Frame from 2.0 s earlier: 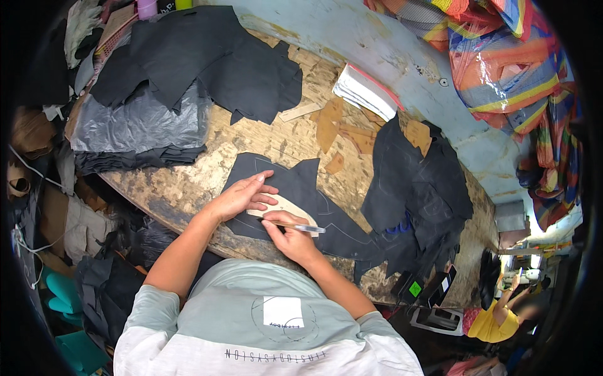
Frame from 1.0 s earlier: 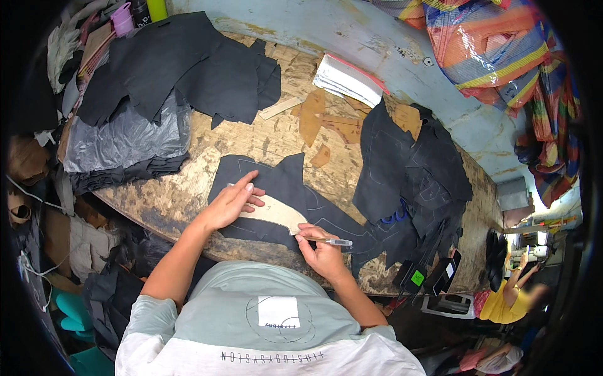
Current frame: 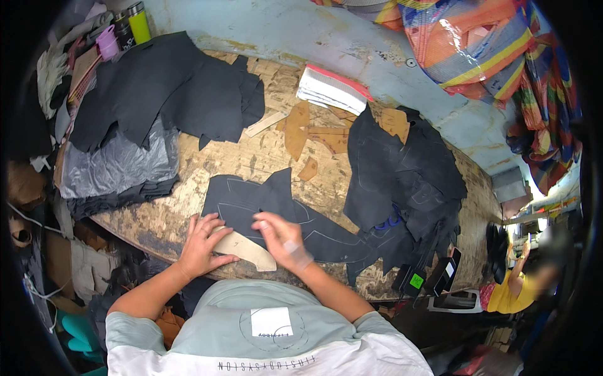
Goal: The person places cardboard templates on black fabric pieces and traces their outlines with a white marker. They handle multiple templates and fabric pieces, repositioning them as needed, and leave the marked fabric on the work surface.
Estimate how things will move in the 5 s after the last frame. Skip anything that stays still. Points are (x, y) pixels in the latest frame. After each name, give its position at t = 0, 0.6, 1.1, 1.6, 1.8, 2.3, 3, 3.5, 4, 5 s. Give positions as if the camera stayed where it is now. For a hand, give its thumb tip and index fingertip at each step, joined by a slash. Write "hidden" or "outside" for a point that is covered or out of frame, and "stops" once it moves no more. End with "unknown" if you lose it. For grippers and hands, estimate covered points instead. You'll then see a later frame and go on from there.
white marker pen: (285, 243) hidden hidden hidden hidden (303, 232) (347, 180) (353, 179) (354, 178) (346, 181)
long curved cream template: (243, 247) (247, 221) (243, 224) (290, 201) (288, 198) (271, 221) (339, 142) stops
long pointed black fabric piece: (276, 218) (276, 218) (276, 218) (276, 218) (276, 218) (276, 218) (276, 218) (278, 225) (271, 235) (206, 201)
left hand: (236, 261)/(230, 233) (239, 221)/(231, 202) (238, 224)/(232, 202) (284, 201)/(272, 186) (280, 196)/(272, 185) (258, 219)/(254, 199) (241, 224)/(228, 202) (233, 222)/(223, 210) (254, 260)/(257, 251) (162, 178)/(156, 163)
right hand: (262, 225)/(257, 220) outside outside outside (227, 374)/outside (291, 226)/(290, 211) (346, 163)/(353, 154) stops

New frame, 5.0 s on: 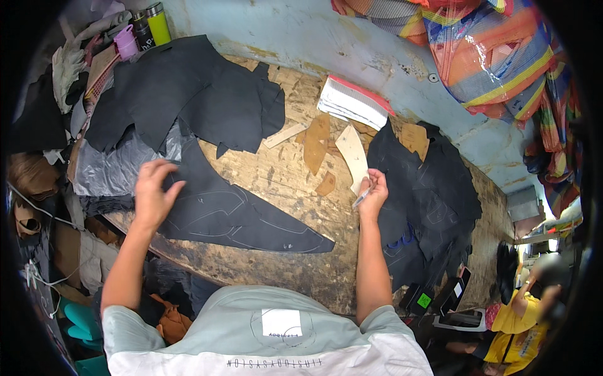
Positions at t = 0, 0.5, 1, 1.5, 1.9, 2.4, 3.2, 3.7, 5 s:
white marker pen: (363, 196) (404, 175) (415, 160) (399, 159) (383, 158) (361, 156) (354, 166) (354, 149) (423, 179)
long curved cream template: (354, 158) (407, 133) (408, 143) (409, 149) stops
long pointed black fabric piece: (221, 209) (182, 196) stops
rounded black fabric piece: (228, 111) (228, 111) (228, 111) (228, 111) (226, 105) (288, 196) (288, 196) (288, 196) (314, 187)
wide brown and cream template: (336, 155) (336, 155) (336, 155) (336, 155) (336, 155) (336, 155) (338, 151) (347, 140) (405, 168)
left hand: (178, 184)/(172, 169) (252, 154)/(240, 134) (252, 158)/(246, 141) (254, 156)/(249, 148) (243, 136)/(241, 139) (366, 360)/(385, 342) outside outside (222, 186)/(221, 166)
right hand: (364, 179)/(368, 169) (409, 158)/(417, 151) (419, 159)/(425, 154) (436, 350)/(423, 353) (431, 356)/(426, 359) (360, 132)/(357, 132) (349, 149)/(353, 142) (347, 146)/(356, 133) (400, 158)/(407, 135)

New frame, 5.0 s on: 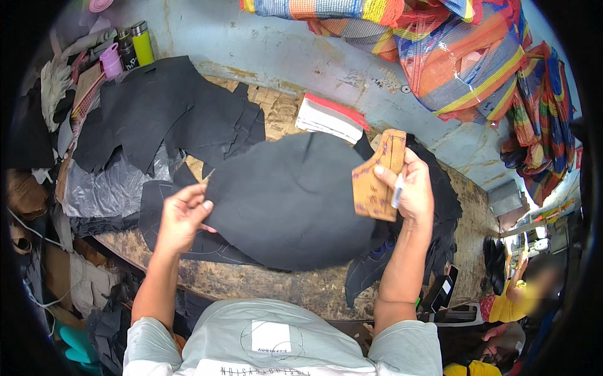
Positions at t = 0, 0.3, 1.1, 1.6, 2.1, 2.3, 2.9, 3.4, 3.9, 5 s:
white marker pen: (399, 186) (332, 202) (277, 218) (269, 227) (294, 212) (290, 211) (313, 198) (251, 200) (231, 199) (268, 220)
rounded black fabric piece: (297, 201) (276, 232) stops
wide brown and cream template: (379, 179) (319, 186) (258, 207) (256, 189) (254, 216) (251, 212) (248, 208) stops
left hand: (210, 205)/(208, 186) (220, 234)/(218, 217) (219, 232)/(216, 213) (219, 232)/(215, 210) (221, 222)/(215, 209) (224, 225)/(218, 210) (282, 250)/(266, 222) (281, 250)/(270, 226) (281, 250)/(273, 229) (255, 189)/(258, 196)
right hand: (375, 169)/(381, 147) (328, 188)/(325, 173) (263, 223)/(268, 206) (268, 203)/(263, 193) (276, 217)/(283, 195) (272, 215)/(280, 196) (298, 180)/(292, 177) (230, 219)/(232, 219) (217, 211)/(224, 216) (246, 223)/(247, 223)

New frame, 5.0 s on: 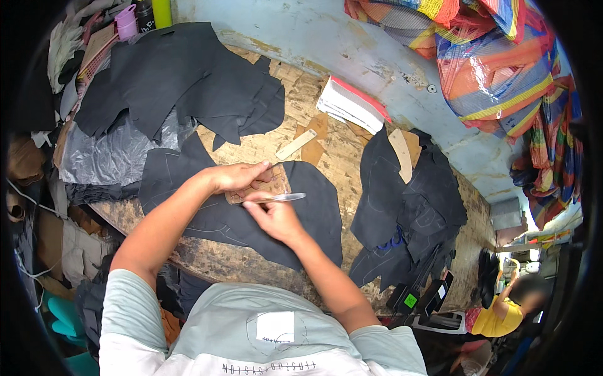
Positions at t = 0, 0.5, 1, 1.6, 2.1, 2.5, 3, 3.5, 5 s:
white marker pen: (278, 198) (296, 190) (313, 172) (338, 230) (310, 242) (329, 222) (265, 211) (273, 206) (307, 265)
wide brown and cream template: (261, 184) (261, 184) (266, 185) (281, 228) (270, 232) (274, 232) stops
left hand: (268, 164)/(268, 172) (267, 158)/(266, 163) (270, 176)/(267, 167) (252, 230)/(261, 223) (283, 290)/(283, 257) (288, 290)/(283, 250) (288, 290)/(281, 253) (287, 291)/(284, 250) (276, 240)/(280, 221)
right hand: (255, 200)/(255, 199) (270, 199)/(272, 198) (296, 179)/(297, 182) (302, 219)/(304, 203) (292, 229)/(294, 221) (297, 213)/(293, 208) (242, 220)/(244, 221) (256, 210)/(261, 214) (279, 260)/(282, 257)

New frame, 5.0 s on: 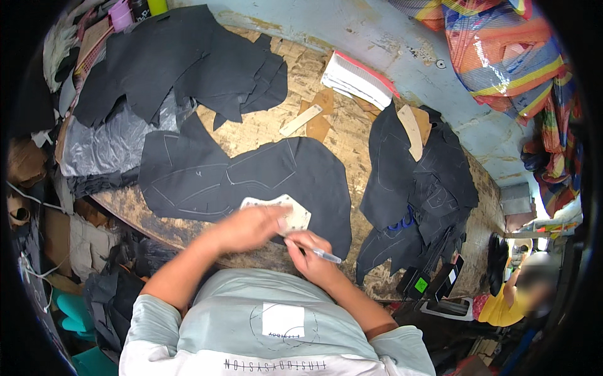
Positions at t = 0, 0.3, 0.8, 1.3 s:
white marker pen: (314, 250) (271, 232) (335, 253) (302, 250)
left hand: (282, 224)/(285, 204) (262, 174)/(270, 175) (267, 190)/(270, 177) (250, 187)/(236, 156)
right hand: (285, 245)/(288, 242) (249, 223)/(250, 220) (306, 245)/(309, 243) (290, 247)/(292, 234)

